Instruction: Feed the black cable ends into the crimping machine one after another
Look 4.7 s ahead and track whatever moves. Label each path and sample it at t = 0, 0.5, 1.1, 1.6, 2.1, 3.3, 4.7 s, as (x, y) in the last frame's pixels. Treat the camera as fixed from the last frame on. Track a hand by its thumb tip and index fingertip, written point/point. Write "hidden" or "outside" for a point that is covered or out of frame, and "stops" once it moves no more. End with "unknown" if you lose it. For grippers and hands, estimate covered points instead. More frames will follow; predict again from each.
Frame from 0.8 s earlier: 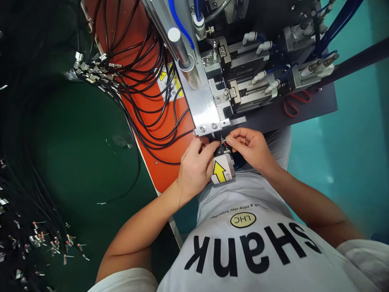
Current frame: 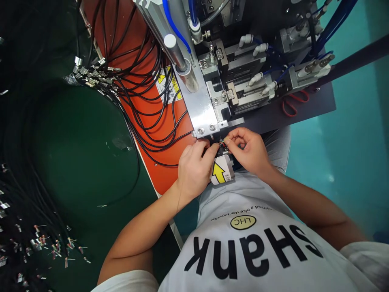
black cable with stripped end: (157, 162) (156, 161) (156, 162) (156, 162) (156, 162) (151, 163) (151, 149)
black cable with stripped end: (139, 167) (139, 167) (139, 167) (139, 167) (139, 167) (139, 167) (113, 153)
left hand: (212, 154)/(219, 145) (211, 156)/(218, 145) (208, 157)/(218, 147) (210, 157)/(218, 146) (208, 156)/(217, 147) (194, 168)/(205, 150) (118, 194)/(142, 177)
right hand: (226, 141)/(227, 143) (229, 141)/(230, 142) (227, 137)/(226, 140) (223, 140)/(224, 142) (224, 138)/(226, 142) (222, 140)/(225, 145) (255, 152)/(250, 149)

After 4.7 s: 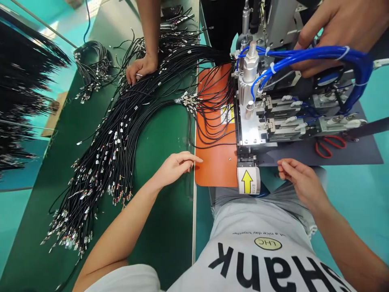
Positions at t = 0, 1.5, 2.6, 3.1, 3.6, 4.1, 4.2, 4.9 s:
black cable with stripped end: (190, 141) (203, 147) stops
left hand: (189, 162)/(202, 158) (254, 164)/(254, 167) (255, 160)/(254, 161) (254, 158)/(251, 160) (253, 158)/(252, 160) (255, 161)/(252, 163) (258, 164)/(254, 166) (253, 160)/(250, 162)
right hand: (283, 163)/(279, 164) (267, 163)/(263, 158) (258, 163)/(257, 166) (256, 164)/(256, 167) (257, 160)/(258, 161) (258, 160)/(258, 163) (257, 160)/(258, 164) (256, 164)/(256, 167)

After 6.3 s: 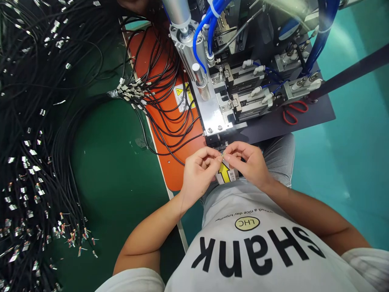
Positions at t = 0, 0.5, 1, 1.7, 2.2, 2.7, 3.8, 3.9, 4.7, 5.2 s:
black cable with stripped end: (159, 154) (159, 154) (159, 155) (160, 154) (160, 155) (160, 154) (168, 151) stops
left hand: (225, 157)/(220, 160) (222, 156)/(219, 160) (223, 156)/(219, 159) (223, 156)/(219, 158) (223, 155)/(218, 159) (224, 157)/(220, 160) (217, 151)/(223, 144) stops
right hand: (224, 156)/(225, 157) (224, 156)/(225, 157) (223, 156)/(224, 157) (224, 156)/(226, 157) (226, 155)/(227, 157) (226, 155)/(225, 158) (226, 140)/(230, 143) stops

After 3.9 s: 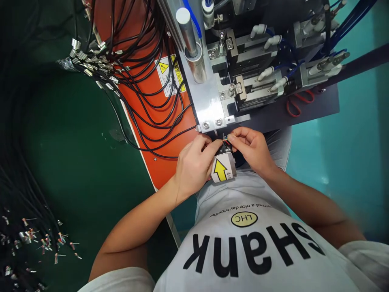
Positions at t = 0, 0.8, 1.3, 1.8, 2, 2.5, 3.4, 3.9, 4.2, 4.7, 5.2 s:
black cable with stripped end: (152, 152) (153, 151) (153, 152) (155, 151) (155, 151) (153, 152) (153, 153) (153, 151) (153, 151) (156, 143) (151, 143)
left hand: (215, 151)/(223, 142) (217, 150)/(223, 141) (216, 151)/(224, 142) (216, 151)/(223, 140) (216, 152)/(223, 140) (215, 152)/(222, 142) (214, 153)/(222, 142) (213, 153)/(223, 143) (214, 153)/(223, 144) (215, 155)/(223, 142) (207, 156)/(215, 147)

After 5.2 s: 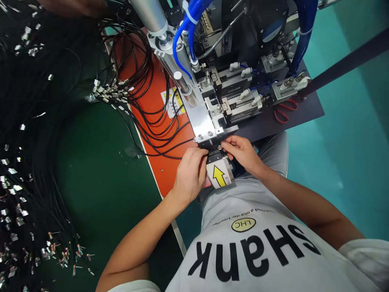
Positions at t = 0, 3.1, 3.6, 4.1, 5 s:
tied bundle of black cables: hidden hidden outside outside (54, 222)

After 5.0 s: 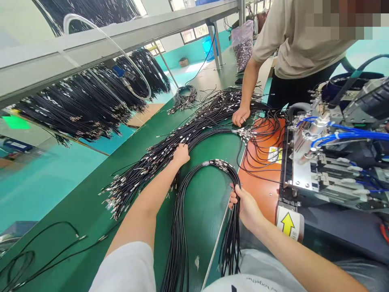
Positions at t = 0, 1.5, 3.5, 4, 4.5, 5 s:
tied bundle of black cables: (210, 164) (208, 136) (214, 145) stops
black cable with stripped end: hidden hidden (235, 202) (245, 229) (231, 227) (258, 194)
left hand: (191, 152)/(188, 147) (166, 162)/(165, 156) (237, 208)/(234, 209) (245, 227)/(249, 227) (238, 244)/(232, 242) (285, 202)/(280, 208)
right hand: (236, 184)/(233, 185) (237, 185)/(235, 180) (277, 218)/(271, 216) unknown

